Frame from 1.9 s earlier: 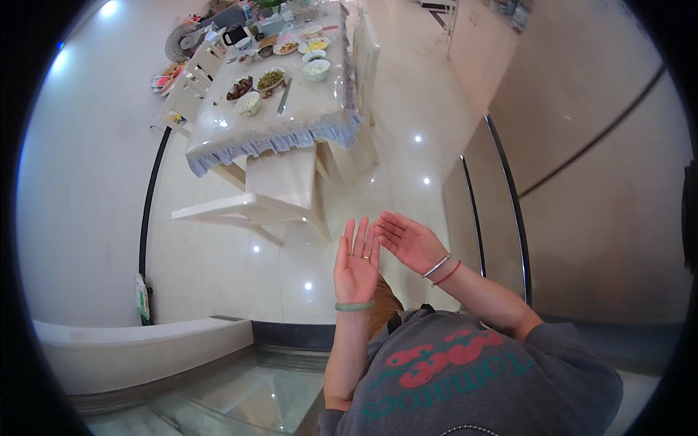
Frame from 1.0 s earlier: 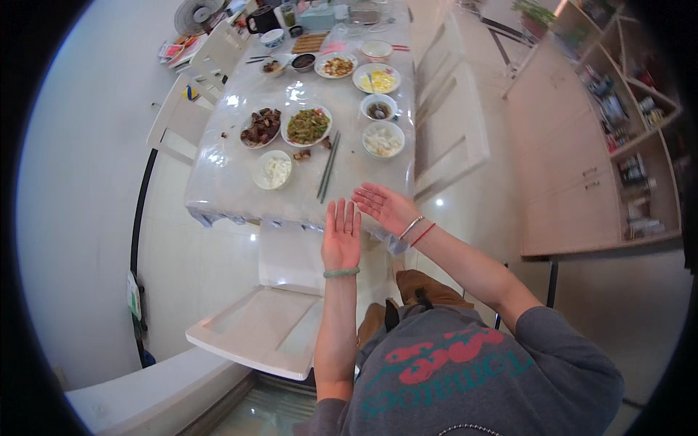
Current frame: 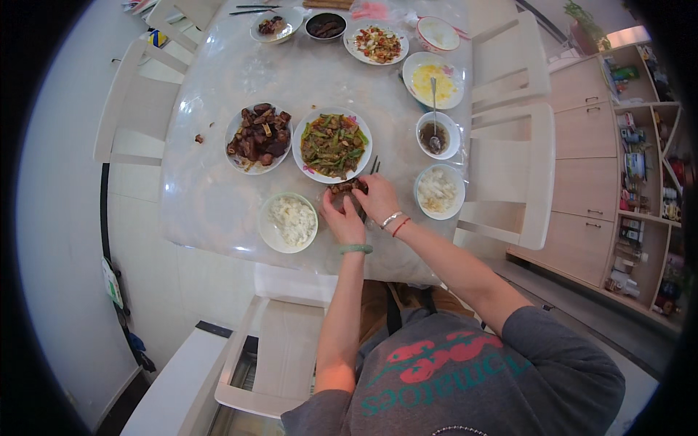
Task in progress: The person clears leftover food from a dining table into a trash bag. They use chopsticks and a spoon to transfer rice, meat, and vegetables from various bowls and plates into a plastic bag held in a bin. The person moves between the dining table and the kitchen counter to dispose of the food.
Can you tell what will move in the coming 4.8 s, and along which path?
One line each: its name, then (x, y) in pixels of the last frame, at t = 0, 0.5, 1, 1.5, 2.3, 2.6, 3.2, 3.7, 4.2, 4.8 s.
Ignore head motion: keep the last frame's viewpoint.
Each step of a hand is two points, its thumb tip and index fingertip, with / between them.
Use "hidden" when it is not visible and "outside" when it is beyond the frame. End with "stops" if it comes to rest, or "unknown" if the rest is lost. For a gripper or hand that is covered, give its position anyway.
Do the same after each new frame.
white plate of stir-fried green vegetables: (333, 145) (333, 145) (333, 145) (333, 145) (333, 145) (333, 145) (334, 146) (343, 152) (359, 312) outside
clump of meat bone scraps: (345, 187) (349, 189) (340, 203) (294, 218) (291, 229) stops
small meat bone piece: hidden hidden (329, 187) (329, 187) (346, 205) (307, 221) (284, 217) (284, 217) (284, 217) hidden
left hand: (346, 196)/(327, 189) (345, 199)/(320, 187) (345, 204)/(328, 191) (304, 239)/(280, 226) (333, 235)/(325, 223) (319, 233)/(314, 220) (319, 221)/(321, 208) (320, 218)/(319, 205) (349, 368)/(342, 348) outside
right hand: (356, 192)/(360, 183) (354, 194)/(357, 181) (348, 199)/(342, 192) (310, 226)/(304, 209) (330, 209)/(330, 203) (311, 221)/(301, 215) (352, 176)/(348, 181) (367, 183)/(360, 179) (410, 326)/(400, 323) outside

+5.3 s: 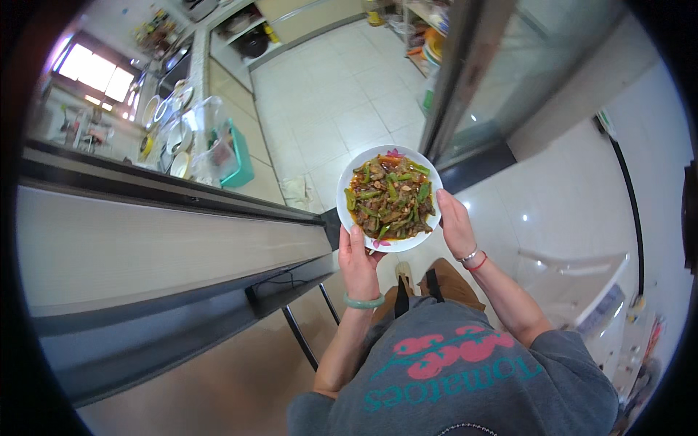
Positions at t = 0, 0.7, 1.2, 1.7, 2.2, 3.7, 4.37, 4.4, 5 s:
white plate of stir-fried green vegetables: (389, 198) (229, 109) (208, 124) (225, 140) (220, 131) (183, 93) (193, 92) stops
left hand: (356, 227)/(359, 211) (225, 141)/(227, 136) (211, 141)/(213, 142) (222, 151)/(229, 151) (212, 139)/(222, 136) (182, 96)/(183, 102) (197, 93)/(196, 99) (197, 93)/(196, 100) (203, 85)/(204, 94)
right hand: (442, 191)/(428, 202) (254, 84)/(262, 96) (217, 101)/(227, 107) (229, 124)/(238, 127) (226, 117)/(233, 121) (190, 78)/(195, 82) (197, 80)/(201, 79) (196, 80)/(201, 78) (198, 77)/(210, 75)

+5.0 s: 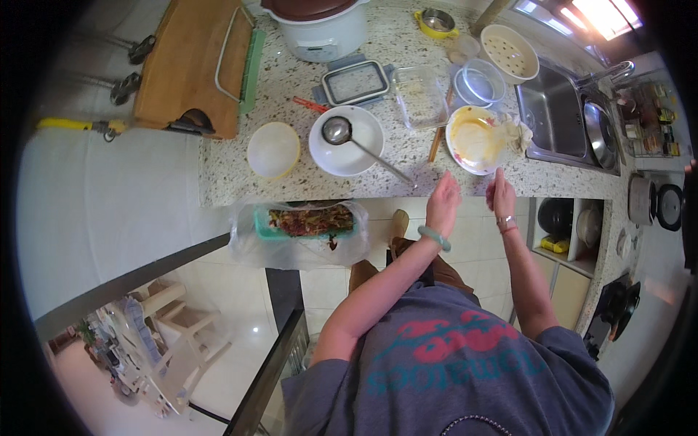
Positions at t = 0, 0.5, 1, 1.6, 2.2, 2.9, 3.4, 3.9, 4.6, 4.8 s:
blue-rimmed rice bowl: hidden hidden (125, 332) (125, 332) (125, 332) (125, 332) (128, 328) (131, 348) (134, 358) (132, 359)
left hand: (453, 187)/(444, 172) (224, 313)/(236, 283) (206, 380)/(196, 363) (172, 382)/(166, 373) (143, 368)/(140, 361) (131, 343)/(134, 340) (147, 359)/(154, 358) (154, 364)/(160, 367) (147, 365)/(155, 366) (143, 365)/(151, 365)
right hand: (500, 168)/(488, 189) (323, 259)/(285, 249) (187, 335)/(186, 341) (150, 352)/(153, 356) (130, 345)/(133, 349) (123, 325)/(129, 323) (131, 322)/(133, 321) (134, 342)/(137, 341) (135, 351)/(139, 352) (132, 351)/(136, 352)

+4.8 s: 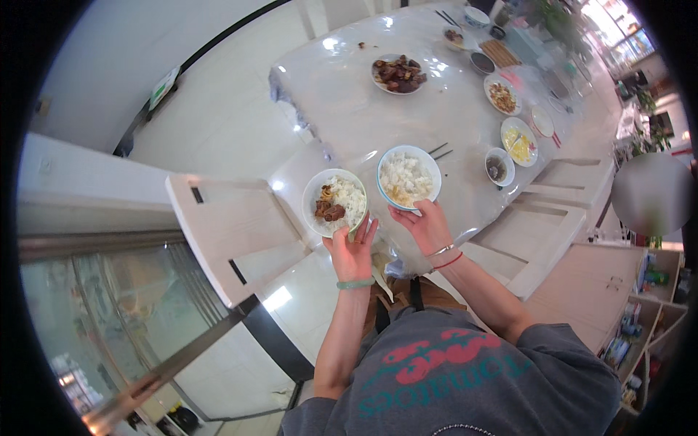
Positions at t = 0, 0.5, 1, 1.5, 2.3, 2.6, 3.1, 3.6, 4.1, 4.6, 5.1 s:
green-rimmed rice bowl: (335, 203) (248, 390) outside outside outside outside outside outside outside outside outside
blue-rimmed rice bowl: (409, 178) (299, 328) outside outside outside outside outside outside stops
clump of meat bone scraps: (329, 210) (252, 390) outside outside outside outside outside outside outside stops
small meat bone piece: (325, 192) (236, 381) outside outside outside outside outside outside outside outside hidden
left hand: (345, 227)/(335, 213) (277, 379)/(261, 364) outside outside outside outside outside outside outside outside outside
right hand: (416, 204)/(408, 187) (330, 333)/(318, 309) outside outside outside outside outside outside outside outside outside

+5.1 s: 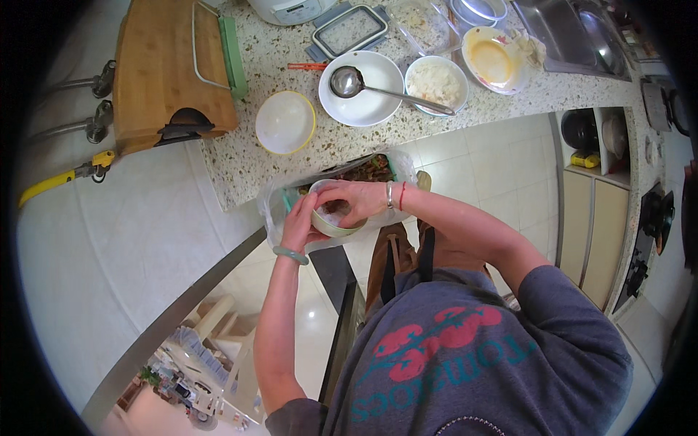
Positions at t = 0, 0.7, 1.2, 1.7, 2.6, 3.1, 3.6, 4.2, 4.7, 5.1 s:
green-rimmed rice bowl: (336, 208) (332, 212) (325, 217) (310, 223) (312, 215) (319, 216) (319, 212) (315, 196) (278, 132) (280, 125)
left hand: (310, 192)/(318, 194) (309, 194)/(314, 200) (301, 201)/(306, 209) (287, 208)/(290, 215) (285, 198)/(301, 204) (294, 199)/(305, 203) (296, 196)/(295, 197) (291, 213)/(290, 191) (259, 148)/(257, 145) (259, 140)/(254, 144)
right hand: (341, 226)/(314, 209) (351, 196)/(330, 183) (342, 199)/(326, 187) (339, 199)/(331, 189) (303, 211)/(296, 195) (321, 217)/(311, 211) (332, 201)/(328, 196) (338, 175)/(341, 175) (306, 121)/(315, 110) (300, 119)/(315, 110)

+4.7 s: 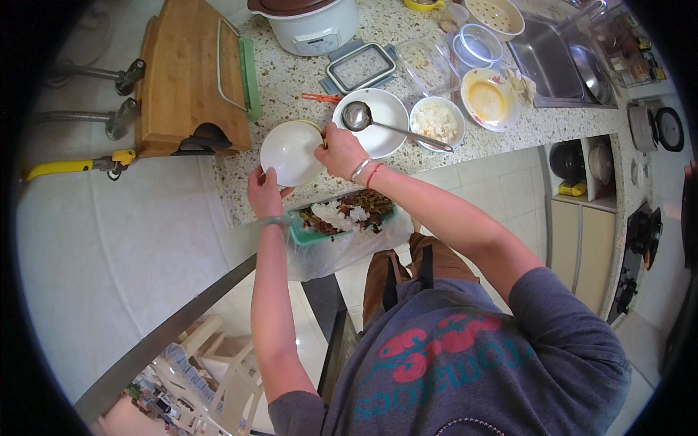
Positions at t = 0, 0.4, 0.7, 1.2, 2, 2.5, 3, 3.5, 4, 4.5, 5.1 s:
blue-rimmed rice bowl: (437, 123) (437, 123) (437, 123) (437, 123) (437, 123) (438, 126) (472, 164) (344, 229) (336, 236) (334, 231) (342, 229)
left hand: (272, 166)/(269, 164) (271, 160)/(265, 163) (282, 193)/(281, 197) (294, 261)/(283, 216) (352, 245)/(349, 227) (425, 193)/(412, 184) (393, 222)/(385, 222) (325, 248)/(325, 229) (310, 230)/(312, 224) (317, 204)/(320, 203) (327, 202)/(325, 199)
right hand: (319, 146)/(327, 136) (314, 143)/(327, 136) (343, 200)/(351, 195) (408, 221)/(401, 207) (379, 198)/(376, 179) (460, 132)/(455, 135) (489, 169)/(483, 168) (382, 227)/(369, 219) (358, 219)/(354, 210) (339, 241)/(323, 234) (348, 239)/(334, 230)

